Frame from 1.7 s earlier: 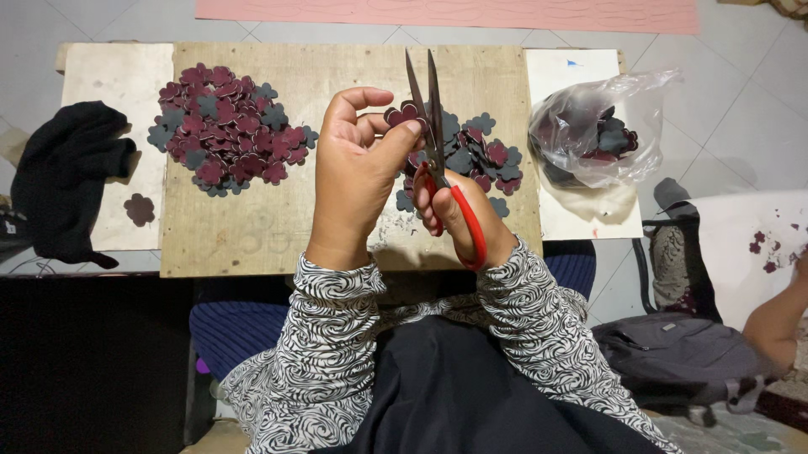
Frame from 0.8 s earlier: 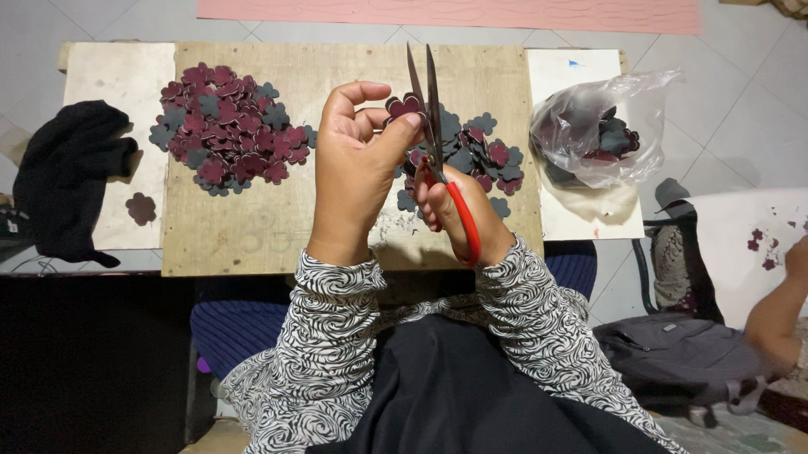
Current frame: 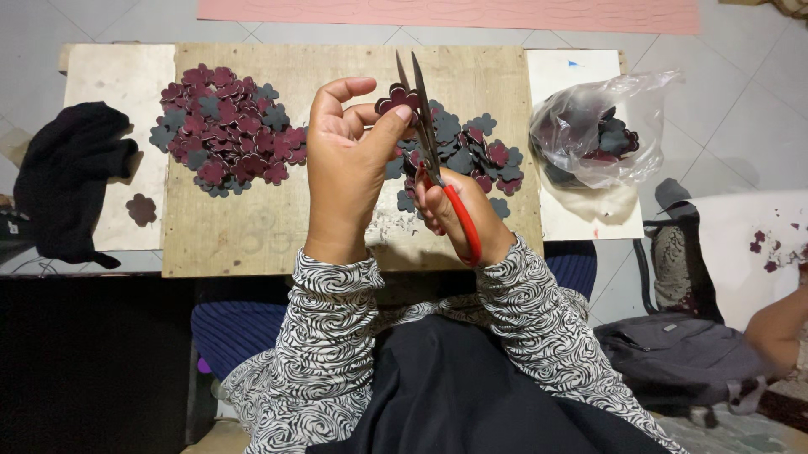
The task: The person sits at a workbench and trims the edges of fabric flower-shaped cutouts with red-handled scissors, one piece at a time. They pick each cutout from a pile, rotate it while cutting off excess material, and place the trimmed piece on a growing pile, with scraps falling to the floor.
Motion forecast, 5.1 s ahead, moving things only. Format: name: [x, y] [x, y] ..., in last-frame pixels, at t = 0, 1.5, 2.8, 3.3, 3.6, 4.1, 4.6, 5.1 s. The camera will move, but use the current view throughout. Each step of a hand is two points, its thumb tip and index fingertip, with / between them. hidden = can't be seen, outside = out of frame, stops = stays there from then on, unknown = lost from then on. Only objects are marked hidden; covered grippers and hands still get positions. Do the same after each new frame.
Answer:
red-handled scissors: [433, 169] [437, 175] [459, 161] [470, 175] stops
maroon fabric flower cutout: [399, 103] [408, 121] [394, 100] [410, 98] [408, 104] [412, 111] [422, 111] [431, 111]
left hand: [404, 110]/[374, 82] [406, 126]/[374, 88] [388, 103]/[386, 93] [395, 111]/[397, 84] [409, 103]/[404, 96] [403, 116]/[385, 112] [417, 118]/[414, 87] [425, 115]/[417, 102]
right hand: [434, 190]/[427, 207] [450, 211]/[415, 206] [463, 181]/[439, 188] [459, 187]/[447, 194] [453, 179]/[449, 191] [450, 175]/[447, 188] stops

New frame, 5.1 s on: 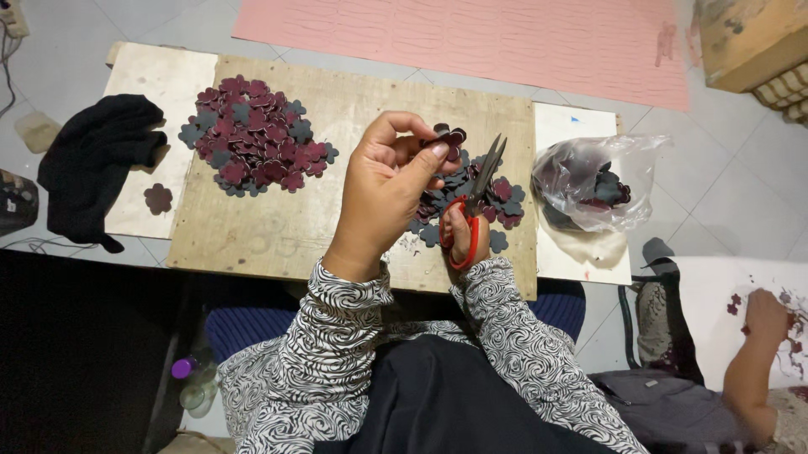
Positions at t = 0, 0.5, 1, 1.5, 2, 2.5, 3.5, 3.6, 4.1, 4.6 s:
red-handled scissors: [473, 203] [470, 204] [487, 193] [465, 207] [458, 209] [461, 209] [461, 205] [461, 204] [460, 206] [456, 210]
maroon fabric flower cutout: [446, 141] [442, 141] [439, 140] [447, 144] [441, 155] [445, 159] [440, 154] [440, 154] [438, 151] [431, 153]
left hand: [440, 144]/[434, 132] [442, 141]/[438, 133] [437, 147]/[437, 128] [444, 151]/[430, 149] [442, 158]/[441, 139] [445, 161]/[444, 141] [442, 159]/[437, 135] [441, 159]/[436, 133] [435, 156]/[416, 123] [429, 156]/[403, 117]
right hand: [448, 203]/[446, 216] [438, 198]/[443, 207] [484, 228]/[441, 207] [456, 243]/[425, 217] [445, 243]/[423, 216] [454, 234]/[428, 214] [461, 236]/[440, 236] stops

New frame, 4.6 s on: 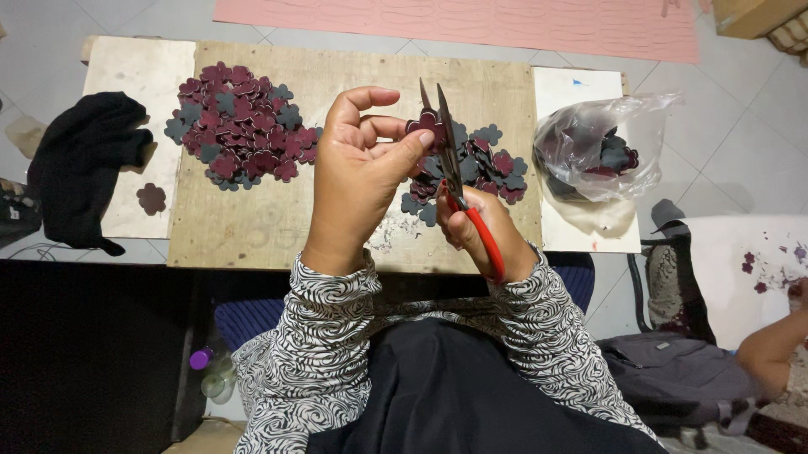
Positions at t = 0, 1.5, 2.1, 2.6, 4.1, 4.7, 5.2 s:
maroon fabric flower cutout: [427, 131] [415, 127] [416, 125] [433, 138] [437, 158] stops
left hand: [424, 134]/[395, 95] [416, 135]/[408, 96] [414, 128]/[415, 107] [432, 139]/[430, 130] [435, 150]/[430, 148] stops
right hand: [457, 218]/[445, 221] [476, 214]/[433, 217] [470, 212]/[432, 203] [458, 217]/[428, 201] [452, 220]/[427, 215] [455, 221]/[427, 215] [452, 216]/[431, 221]

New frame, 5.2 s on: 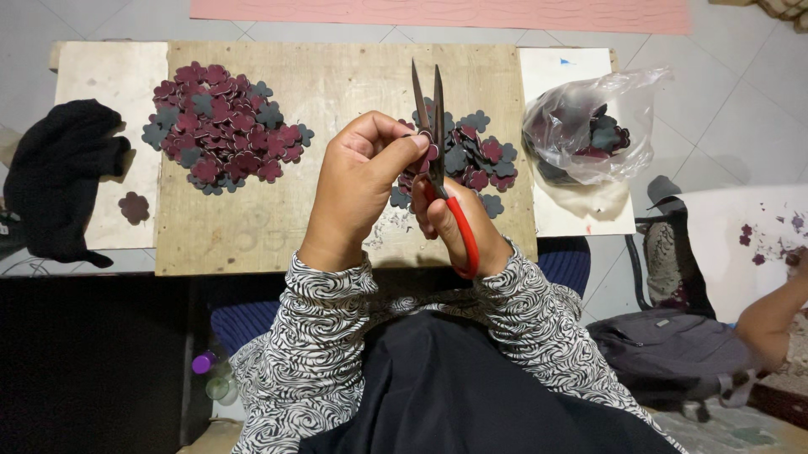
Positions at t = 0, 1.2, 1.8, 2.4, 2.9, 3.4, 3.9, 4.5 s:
red-handled scissors: [438, 180] [452, 168] [436, 182] [440, 181] [441, 183] [441, 181] [437, 183] [435, 184]
maroon fabric flower cutout: [423, 148] [401, 140] [414, 143] [427, 151] [429, 150] [430, 147] [419, 146] [406, 140]
left hand: [418, 139]/[415, 140] [403, 135]/[400, 128] [409, 135]/[412, 125] [419, 142]/[414, 135] [421, 142]/[412, 136] [426, 140]/[414, 137] [416, 140]/[405, 121] [404, 136]/[389, 107]
right hand: [441, 208]/[421, 214] [452, 187]/[436, 203] [436, 212]/[414, 209] [440, 209]/[414, 203] [441, 212]/[416, 205] [436, 208]/[417, 209] [433, 208]/[422, 216] [433, 207]/[423, 218]

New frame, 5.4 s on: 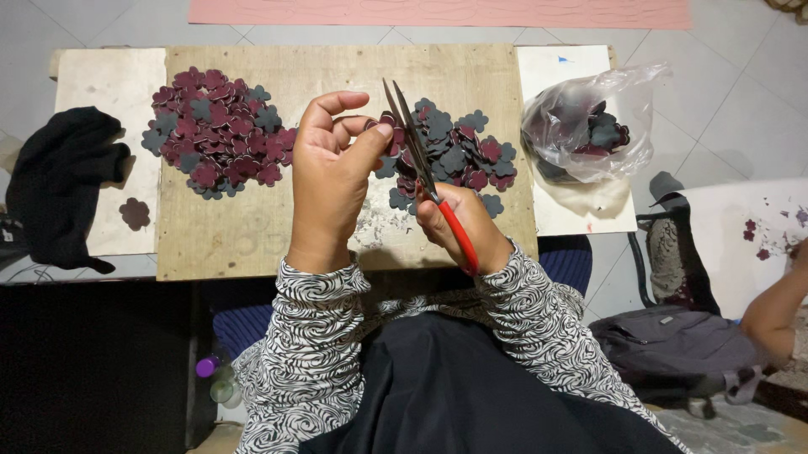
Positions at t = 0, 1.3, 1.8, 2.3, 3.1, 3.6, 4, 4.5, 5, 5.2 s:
red-handled scissors: [431, 189] [436, 183] [432, 185] [434, 185] [451, 180] [450, 187] [457, 189] [447, 195] [453, 197] [456, 196]
maroon fabric flower cutout: [386, 132] [394, 132] [406, 144] [413, 146] [434, 146] [435, 154] [443, 157] [423, 152] [429, 161] [437, 161]
left hand: [383, 128]/[364, 99] [394, 130]/[371, 94] [410, 142]/[395, 106] [418, 143]/[403, 111] [428, 137]/[427, 133] [428, 147]/[425, 143] [439, 160]/[439, 144] [419, 156]/[404, 119] [427, 161]/[412, 132] [434, 159]/[431, 151]
right hand: [423, 206]/[422, 220] [446, 205]/[413, 214] [429, 215]/[409, 207] [435, 214]/[408, 208] [452, 219]/[415, 200] [446, 229]/[418, 197] [454, 232]/[422, 207] [445, 236]/[417, 198] [455, 233]/[422, 203] [459, 232]/[423, 199]

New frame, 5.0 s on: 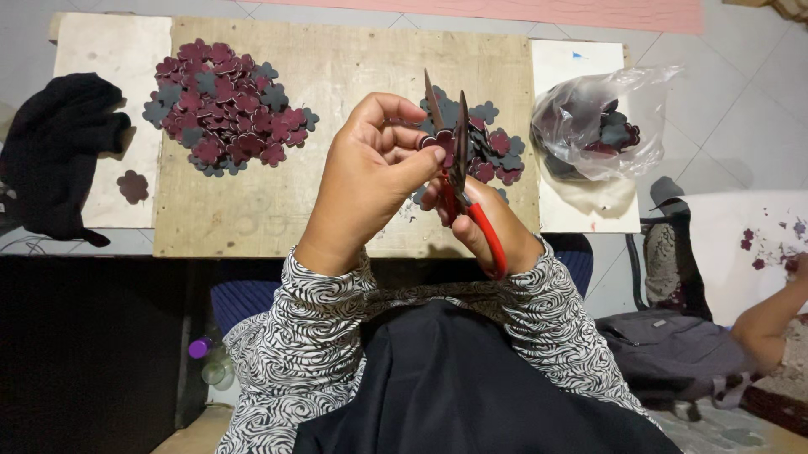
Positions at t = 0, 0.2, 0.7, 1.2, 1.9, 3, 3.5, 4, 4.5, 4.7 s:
maroon fabric flower cutout: [438, 149] [447, 149] [459, 159] [458, 161] [460, 160] [461, 150] [453, 151] [447, 150] [437, 145] [436, 147]
left hand: [436, 148]/[423, 119] [444, 147]/[441, 139] [453, 156]/[443, 155] [457, 157]/[451, 157] [454, 156]/[454, 158] [455, 144]/[452, 147] [448, 144]/[445, 144] [442, 141]/[443, 139] [435, 136]/[434, 135] [433, 136]/[432, 135]
right hand: [461, 224]/[427, 193] [465, 223]/[428, 189] [473, 232]/[430, 197] [474, 234]/[431, 204] [468, 228]/[437, 201] [462, 209]/[436, 199] [465, 209]/[440, 209] [459, 213]/[434, 211] stops

